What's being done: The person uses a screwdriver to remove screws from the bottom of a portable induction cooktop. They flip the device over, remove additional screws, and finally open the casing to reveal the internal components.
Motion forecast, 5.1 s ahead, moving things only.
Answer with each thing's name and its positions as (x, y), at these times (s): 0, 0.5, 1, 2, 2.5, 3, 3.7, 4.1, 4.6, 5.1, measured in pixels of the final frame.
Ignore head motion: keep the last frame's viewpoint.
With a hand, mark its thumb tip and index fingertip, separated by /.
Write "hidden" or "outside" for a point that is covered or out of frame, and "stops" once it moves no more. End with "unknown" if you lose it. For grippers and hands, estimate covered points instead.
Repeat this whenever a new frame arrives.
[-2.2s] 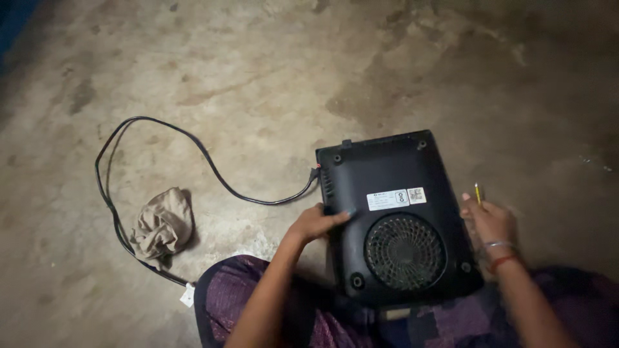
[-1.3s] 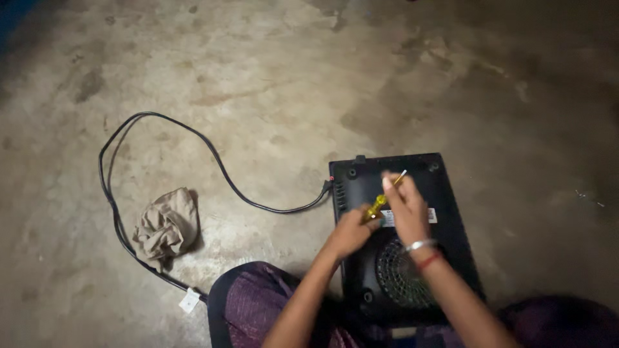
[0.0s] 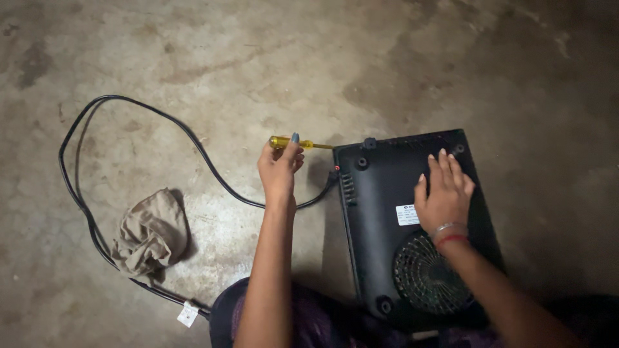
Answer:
yellow screwdriver: (301, 144) (302, 154) (302, 157) (295, 142) (299, 142) (309, 139) (295, 154) (292, 153) (292, 162) (288, 150)
left hand: (294, 139)/(293, 142) (291, 142)/(292, 148) (290, 151)/(283, 149) (283, 142)/(276, 121) (286, 139)/(277, 130) (303, 137)/(299, 129) (281, 151)/(276, 144) (277, 146)/(273, 143) (276, 157)/(275, 157) (267, 142)/(266, 141)
right hand: (423, 179)/(433, 157) (425, 181)/(434, 159) (513, 212)/(545, 203) (503, 204)/(525, 191) (496, 204)/(501, 182) stops

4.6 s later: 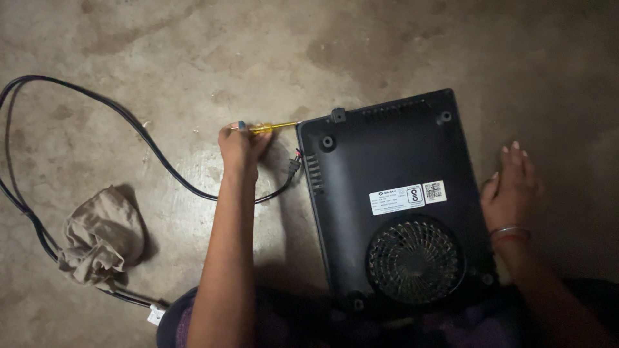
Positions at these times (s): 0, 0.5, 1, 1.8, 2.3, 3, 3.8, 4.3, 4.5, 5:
black induction cooktop: (396, 201) (396, 201) (396, 201) (396, 201) (396, 201) (396, 201) (396, 201) (402, 208) (402, 207) (391, 183)
yellow screwdriver: (263, 129) (256, 116) (255, 133) (255, 159) (260, 131) (303, 213) (512, 213) (567, 212) (566, 207) (526, 194)
black power cord: (34, 77) (34, 77) (28, 78) (40, 65) outside stops
left hand: (242, 125)/(243, 123) (227, 108)/(226, 107) (298, 173)/(294, 167) (263, 148)/(257, 146) (261, 110)/(260, 105) (286, 203)/(294, 201) outside/(534, 308) (433, 330)/(463, 289) (427, 326)/(463, 287) (398, 287)/(437, 242)
right hand: (498, 176)/(506, 150) (496, 175)/(505, 149) (496, 175)/(504, 149) (498, 175)/(507, 147) (500, 173)/(510, 145) (492, 190)/(499, 163) (476, 219)/(474, 214) (540, 202)/(542, 199) (538, 197)/(542, 197) (502, 196)/(525, 184)

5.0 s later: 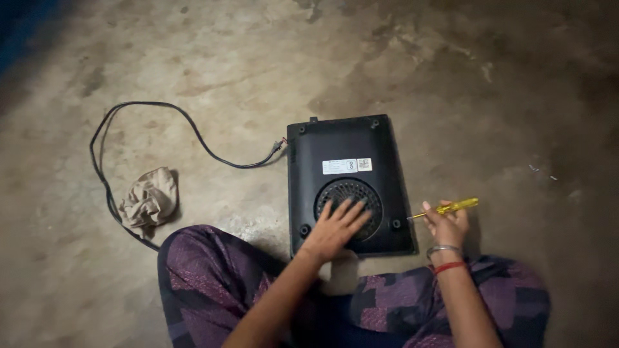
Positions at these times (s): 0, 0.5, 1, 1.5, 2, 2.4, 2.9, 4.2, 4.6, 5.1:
black induction cooktop: (348, 184) (344, 182) (334, 174) (338, 158) (340, 156) (340, 156) (341, 158) (347, 155) stops
yellow screwdriver: (444, 209) (437, 216) (436, 211) (445, 211) (438, 212) (445, 223) (443, 227) (319, 241) (314, 242) (315, 246)
left hand: (353, 258)/(370, 210) (257, 200)/(238, 174) (305, 232)/(311, 191) (328, 224)/(355, 209) (276, 190)/(266, 169) (283, 194)/(271, 179) (305, 228)/(297, 186) (272, 215)/(276, 205) (293, 218)/(292, 204) (292, 217)/(290, 208)
right hand: (428, 209)/(443, 203) (443, 202)/(444, 204) (437, 207)/(450, 196) (461, 206)/(470, 201) (446, 205)/(453, 204) (459, 219)/(466, 219) (446, 229)/(450, 236) (323, 246)/(330, 242) (313, 243)/(321, 241) (311, 250)/(314, 249)

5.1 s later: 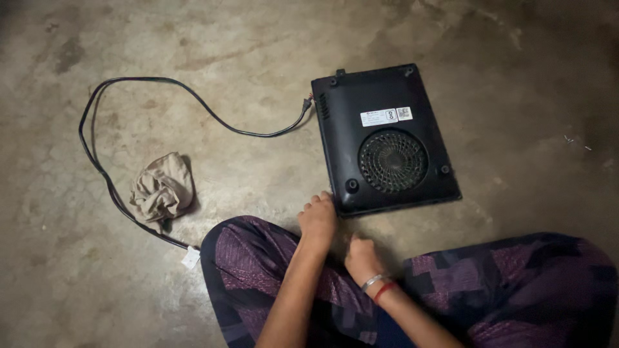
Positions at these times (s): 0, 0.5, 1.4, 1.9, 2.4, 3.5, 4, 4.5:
yellow screwdriver: (354, 237) (349, 235) (362, 244) (354, 237) (381, 228) (381, 226) (409, 221) (388, 216)
left hand: (328, 208)/(324, 198) (327, 211)/(326, 204) (329, 217)/(330, 210) (333, 217)/(329, 208) (325, 212)/(326, 200) (338, 236)/(330, 212) (338, 229)/(328, 202) (358, 234)/(357, 191)
right hand: (350, 242)/(353, 241) (354, 243)/(356, 230) (360, 237)/(355, 249) (352, 243)/(351, 243) (379, 232)/(378, 231) (381, 232)/(380, 228) (407, 223)/(405, 215) (388, 233)/(388, 224)

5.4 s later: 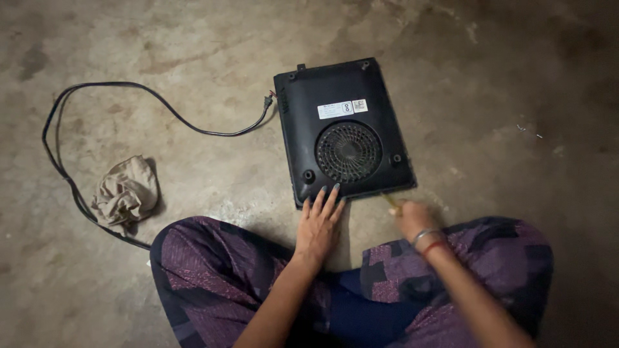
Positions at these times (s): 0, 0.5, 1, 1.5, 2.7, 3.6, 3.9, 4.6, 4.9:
black induction cooktop: (342, 130) (344, 128) (342, 129) (342, 128) (340, 132) (318, 139) (316, 163) (315, 181) (316, 181)
yellow screwdriver: (395, 206) (402, 195) (435, 190) (427, 195) (407, 182) (384, 187) (391, 217) (423, 159) (428, 140)
left hand: (336, 226)/(343, 199) (336, 226)/(342, 200) (335, 229)/(342, 202) (334, 231)/(342, 201) (301, 189)/(274, 183) (311, 153)/(262, 127) (304, 181)/(257, 147) (301, 181)/(256, 164) (303, 175)/(259, 159)
right hand: (393, 211)/(399, 211) (400, 206)/(403, 208) (428, 197)/(434, 192) (425, 200)/(425, 197) (398, 179)/(401, 184) (377, 185)/(372, 185) (381, 218)/(373, 218) (416, 171)/(424, 153) (431, 139)/(447, 129)

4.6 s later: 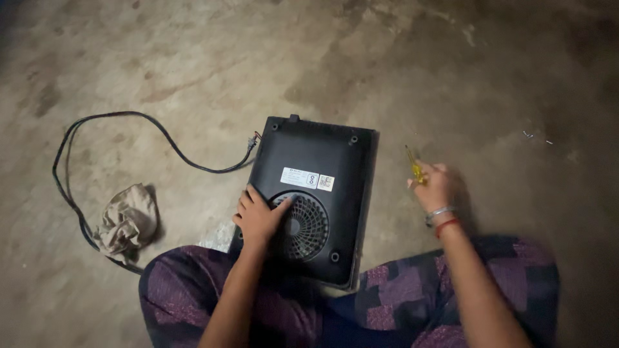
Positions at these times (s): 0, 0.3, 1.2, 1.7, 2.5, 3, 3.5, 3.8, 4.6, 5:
black induction cooktop: (306, 198) (306, 199) (317, 193) (317, 193) (317, 193) (317, 193) (317, 193) (318, 190) (321, 187) (314, 189)
yellow screwdriver: (417, 168) (415, 152) (419, 121) (407, 119) (415, 126) (422, 144) (418, 146) (418, 149) (409, 158) (408, 158)
left hand: (290, 200)/(246, 186) (292, 195)/(248, 182) (294, 183)/(267, 165) (292, 179)/(267, 164) (294, 178)/(268, 163) (293, 178)/(267, 164) (295, 179)/(267, 164) (297, 176)/(268, 159) (369, 190)/(374, 163) (368, 192)/(372, 167)
right hand: (411, 180)/(417, 162) (419, 151)/(435, 139) (427, 112)/(428, 109) (409, 114)/(413, 100) (418, 121)/(428, 108) (433, 134)/(436, 128) (417, 141)/(434, 132) (417, 146)/(435, 135) (416, 155)/(416, 153) (413, 152)/(425, 147)

